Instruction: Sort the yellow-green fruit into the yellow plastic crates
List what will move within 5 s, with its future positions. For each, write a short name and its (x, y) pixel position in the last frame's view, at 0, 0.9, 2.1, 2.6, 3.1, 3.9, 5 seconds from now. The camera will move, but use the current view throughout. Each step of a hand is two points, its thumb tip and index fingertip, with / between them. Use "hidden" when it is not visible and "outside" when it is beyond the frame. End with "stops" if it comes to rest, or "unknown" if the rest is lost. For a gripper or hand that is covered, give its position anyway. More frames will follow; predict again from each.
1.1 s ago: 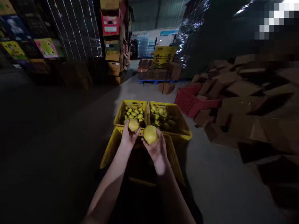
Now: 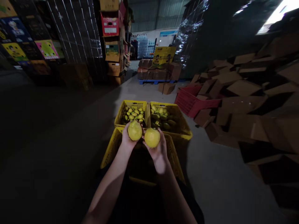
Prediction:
yellow-green fruit with a knobby tip: (135, 131) (134, 129) (140, 131) (140, 133) (147, 134) (153, 134) (156, 137)
plump yellow fruit: hidden (152, 133) (164, 134) (153, 126) (144, 126) (133, 127) (135, 131)
left hand: (132, 122)/(136, 121) (130, 122)/(136, 119) (136, 124)/(139, 117) (136, 126)/(142, 120) unknown

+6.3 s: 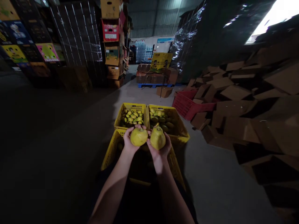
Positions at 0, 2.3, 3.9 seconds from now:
yellow-green fruit with a knobby tip: (157, 138) (136, 147) hidden
plump yellow fruit: (138, 137) (120, 131) hidden
left hand: (134, 127)/(137, 128) (115, 128)/(118, 121) (147, 127)/(147, 128)
right hand: (163, 132)/(158, 129) (144, 137)/(140, 137) (142, 150)/(146, 156)

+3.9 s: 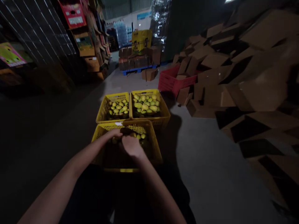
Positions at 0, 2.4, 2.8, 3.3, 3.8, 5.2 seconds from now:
oval yellow-green fruit: hidden (142, 147) (111, 118) (105, 126) (102, 127) (107, 123)
oval greenish fruit: hidden (161, 124) (140, 126) (124, 126) (114, 127) (118, 124)
left hand: (124, 116)/(125, 116) (139, 138)/(139, 139) (102, 115)/(111, 114) (100, 118)/(105, 117) (94, 118)/(103, 118) (99, 120)/(104, 118)
right hand: (115, 140)/(120, 145) (164, 114)/(159, 116) (145, 116)/(140, 118) (129, 115)/(125, 121) (118, 117)/(114, 121) (121, 117)/(117, 119)

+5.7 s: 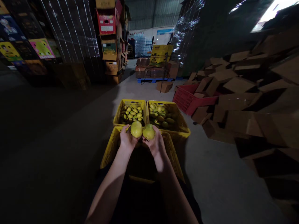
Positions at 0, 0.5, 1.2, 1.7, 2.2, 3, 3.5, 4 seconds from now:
oval yellow-green fruit: (136, 129) (136, 129) (133, 137) (133, 129) (130, 129) (131, 128) (133, 123) (133, 122)
oval greenish fruit: (149, 132) (149, 132) (153, 138) (149, 129) (149, 132) (144, 133) (149, 125) (149, 126)
left hand: (130, 124)/(134, 123) (130, 123)/(135, 123) (131, 124)/(135, 129) (128, 121)/(132, 121) (124, 122)/(128, 120) (125, 123)/(130, 123) (140, 127)/(130, 117) (127, 121)/(132, 118)
right hand: (152, 125)/(147, 127) (152, 124)/(149, 127) (157, 125)/(150, 130) (154, 127)/(152, 124) (155, 126)/(152, 125) (146, 125)/(144, 127) (145, 129)/(153, 119) (151, 127)/(151, 124)

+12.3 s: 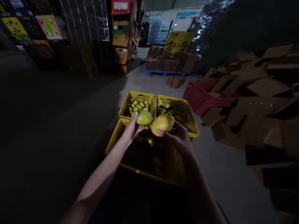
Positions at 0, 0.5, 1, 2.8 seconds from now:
large bumpy yellow fruit: (163, 125) (168, 123) (172, 128) (156, 129)
left hand: (138, 111)/(144, 116) (138, 111)/(150, 113) (139, 112)/(145, 112) (139, 116)/(143, 116)
right hand: (157, 130)/(160, 120) (174, 120)/(167, 117) (179, 119)/(169, 116) (160, 121)/(156, 123)

